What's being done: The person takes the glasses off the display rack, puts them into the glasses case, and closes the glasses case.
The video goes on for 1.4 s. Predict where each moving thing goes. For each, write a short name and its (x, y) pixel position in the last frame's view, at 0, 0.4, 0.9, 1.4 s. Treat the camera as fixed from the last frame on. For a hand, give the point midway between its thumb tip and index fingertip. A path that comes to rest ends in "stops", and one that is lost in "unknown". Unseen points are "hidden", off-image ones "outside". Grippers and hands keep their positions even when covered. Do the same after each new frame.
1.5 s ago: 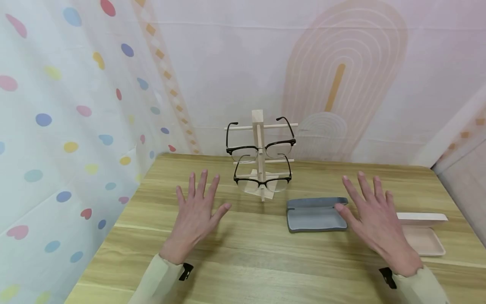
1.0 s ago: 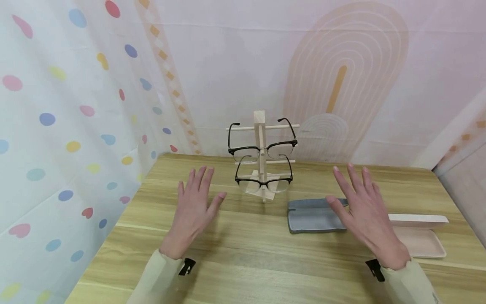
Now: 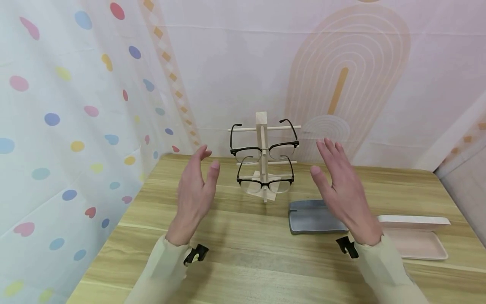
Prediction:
left hand: (202, 153) (206, 146) (210, 141) (216, 143)
right hand: (303, 153) (299, 142) (295, 133) (285, 131)

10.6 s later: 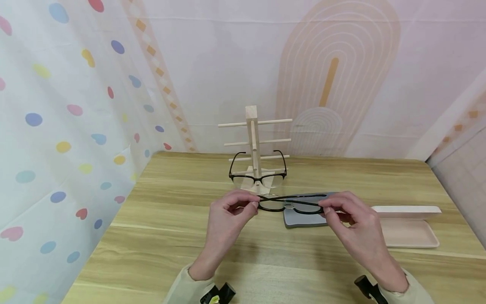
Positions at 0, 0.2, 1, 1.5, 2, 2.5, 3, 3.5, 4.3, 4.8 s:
black browline glasses with metal bridge: (289, 204) (290, 205) (298, 210) (300, 212) (303, 215) (305, 216) (307, 215) (310, 215) (311, 213) (313, 213)
left hand: (246, 202) (247, 203) (256, 210) (257, 212) (260, 211) (264, 210) (266, 211) (270, 212) (272, 210) (274, 209)
right hand: (312, 207) (312, 206) (317, 208) (321, 212) (322, 213) (324, 212) (324, 210) (326, 209) stops

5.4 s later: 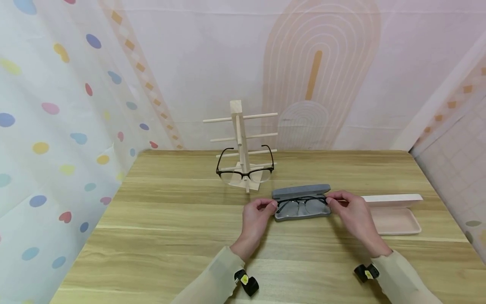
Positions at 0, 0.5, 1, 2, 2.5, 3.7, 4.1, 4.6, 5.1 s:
left hand: (265, 202) (265, 202) (264, 202) (263, 202) (261, 201) (261, 191) (266, 187) (268, 188) (268, 192)
right hand: (315, 197) (314, 196) (313, 198) (314, 203) (314, 203) (313, 190) (309, 187) (309, 189) (309, 193)

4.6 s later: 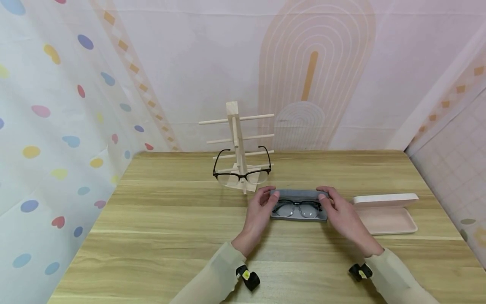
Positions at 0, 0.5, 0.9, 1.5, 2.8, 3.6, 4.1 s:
left hand: (265, 189) (266, 193) (266, 197) (266, 207) (265, 206) (238, 205) (206, 198)
right hand: (306, 190) (307, 194) (306, 198) (306, 206) (309, 205) (299, 202) (288, 194)

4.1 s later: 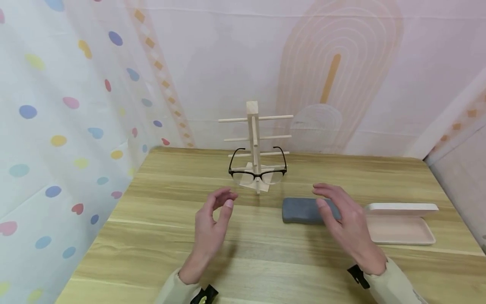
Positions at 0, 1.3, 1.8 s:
left hand: (222, 195) (208, 167) (211, 164)
right hand: (304, 195) (283, 166) (280, 161)

